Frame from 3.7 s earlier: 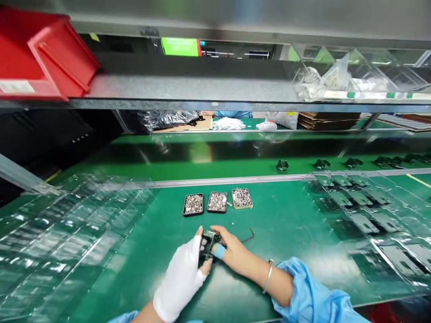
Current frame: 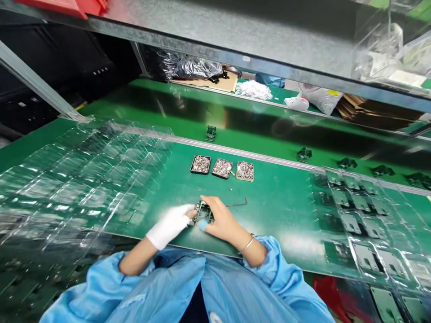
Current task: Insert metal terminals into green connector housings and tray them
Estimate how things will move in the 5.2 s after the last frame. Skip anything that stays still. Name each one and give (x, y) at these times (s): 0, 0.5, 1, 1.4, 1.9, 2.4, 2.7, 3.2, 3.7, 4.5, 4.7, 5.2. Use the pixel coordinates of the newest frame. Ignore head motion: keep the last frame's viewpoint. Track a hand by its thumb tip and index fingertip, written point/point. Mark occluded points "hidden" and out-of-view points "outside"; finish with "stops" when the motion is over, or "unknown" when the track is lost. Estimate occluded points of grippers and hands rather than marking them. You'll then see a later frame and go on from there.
green connector housing: (203, 213) (207, 201) (207, 201) (207, 201) (207, 201) (207, 201) (207, 201) (206, 205) (200, 207) (202, 208) stops
left hand: (195, 207)/(197, 208) (197, 168)/(197, 171) (194, 163)/(194, 166) (196, 169)/(197, 171) (197, 169)/(195, 173) (207, 203)/(204, 204) (206, 209)/(203, 215) (205, 215)/(202, 195) (205, 215)/(204, 201) (204, 206)/(208, 201) (203, 207)/(206, 202) (204, 209)/(202, 193)
right hand: (198, 224)/(198, 197) (211, 208)/(212, 189) (217, 203)/(215, 191) (218, 201)/(216, 192) (220, 198)/(216, 190) (207, 204)/(207, 204) (206, 210)/(207, 211) (219, 197)/(221, 198) (210, 209)/(207, 209) (209, 207)/(208, 207) (211, 209)/(207, 208) (237, 188)/(233, 188)

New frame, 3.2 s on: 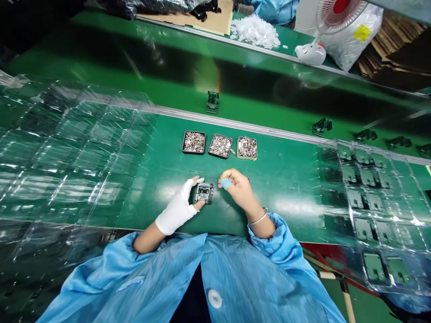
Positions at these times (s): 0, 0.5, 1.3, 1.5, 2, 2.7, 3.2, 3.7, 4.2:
left hand: (204, 199)/(199, 178) (204, 199)/(202, 185) (202, 190)/(206, 184) (202, 192)/(204, 185) (203, 193)/(199, 175) (193, 182)/(193, 174) (194, 182)/(196, 175) (192, 184)/(195, 185) (202, 194)/(196, 200)
right hand: (219, 181)/(221, 181) (209, 193)/(206, 195) (208, 191)/(206, 192) (210, 192)/(206, 193) (238, 168)/(233, 168) (239, 163)/(233, 162) (227, 148)/(223, 148) (213, 172)/(209, 175) (203, 194)/(201, 196)

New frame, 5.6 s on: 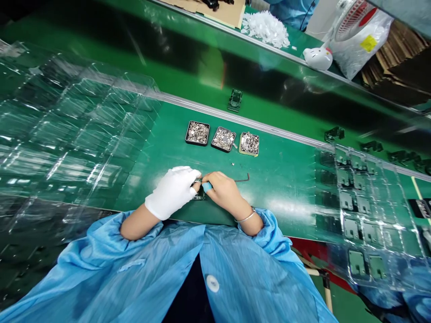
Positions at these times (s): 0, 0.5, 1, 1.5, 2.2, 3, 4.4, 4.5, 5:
green connector housing: (199, 188) (202, 181) (206, 182) (206, 184) (208, 183) (207, 185) stops
black hex key: (242, 180) (242, 180) (223, 179) (228, 180) (244, 177) stops
left hand: (198, 181)/(197, 183) (202, 181)/(199, 165) (204, 191)/(202, 170) (204, 191)/(202, 171) (208, 198)/(204, 173) (193, 181)/(194, 168) (206, 177)/(209, 174) (206, 176)/(208, 175) (201, 174)/(197, 161)
right hand: (209, 186)/(202, 184) (219, 181)/(212, 179) (232, 184)/(220, 181) (228, 183)/(219, 182) (219, 181)/(219, 182) (235, 154)/(231, 153) (213, 180)/(208, 179) (212, 179)/(209, 178) (213, 176)/(212, 170)

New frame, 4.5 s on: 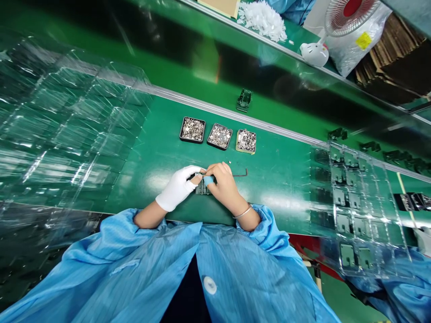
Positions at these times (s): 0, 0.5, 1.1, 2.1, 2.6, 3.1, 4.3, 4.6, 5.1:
green connector housing: (203, 186) (204, 186) (192, 98) (198, 83) stops
green connector housing: hidden hidden hidden hidden outside (46, 40) (208, 186) stops
left hand: (203, 175)/(205, 173) (197, 173)/(193, 159) (193, 108)/(187, 93) unknown
right hand: (209, 178)/(206, 177) (210, 175)/(209, 169) (220, 169)/(223, 152) (215, 176)/(209, 169) (214, 174)/(209, 171) (213, 177)/(205, 167) (216, 177)/(212, 159) (222, 173)/(219, 162) (211, 189)/(211, 188)

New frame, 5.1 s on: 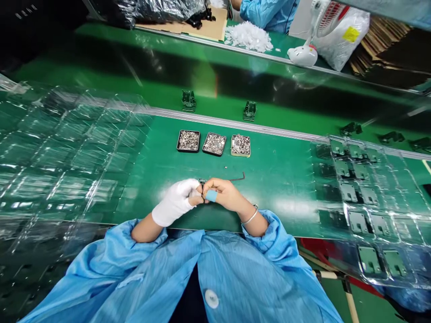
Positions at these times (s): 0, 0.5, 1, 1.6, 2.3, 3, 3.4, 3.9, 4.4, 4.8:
left hand: (201, 194)/(195, 194) (204, 191)/(202, 176) (204, 193)/(202, 179) (205, 194)/(205, 180) (205, 193)/(205, 178) (205, 186)/(206, 176) (202, 186)/(204, 180) (199, 181)/(200, 175) (197, 177)/(199, 178) (198, 175)/(202, 178)
right hand: (204, 194)/(206, 193) (218, 174)/(218, 175) (209, 184)/(206, 186) (211, 184)/(206, 185) (212, 183)/(208, 184) (213, 183)/(208, 181) (214, 188)/(204, 181) (216, 160)/(211, 160) (221, 141)/(217, 141) (205, 170)/(202, 174)

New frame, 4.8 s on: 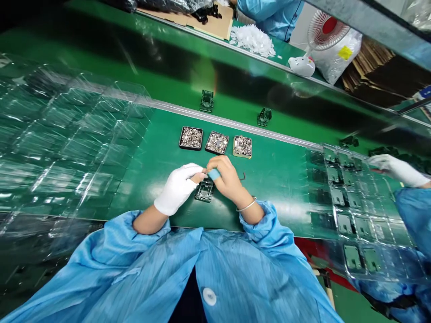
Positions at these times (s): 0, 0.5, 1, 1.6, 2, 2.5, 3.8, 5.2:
black hex key: (242, 178) (242, 178) (242, 178) (242, 178) (242, 178) (242, 178) (220, 187) (239, 182)
left hand: (203, 174)/(206, 177) (206, 188)/(201, 184) (207, 192)/(205, 178) (200, 185)/(200, 187) (200, 184)/(196, 189) (206, 190)/(204, 171) (204, 197)/(205, 180) (204, 197)/(203, 175)
right hand: (210, 169)/(206, 173) (210, 184)/(210, 186) (215, 185)/(210, 186) (210, 189)/(203, 188) (210, 189)/(203, 187) (224, 182)/(218, 179) (225, 191)/(217, 189) (249, 153)/(242, 150)

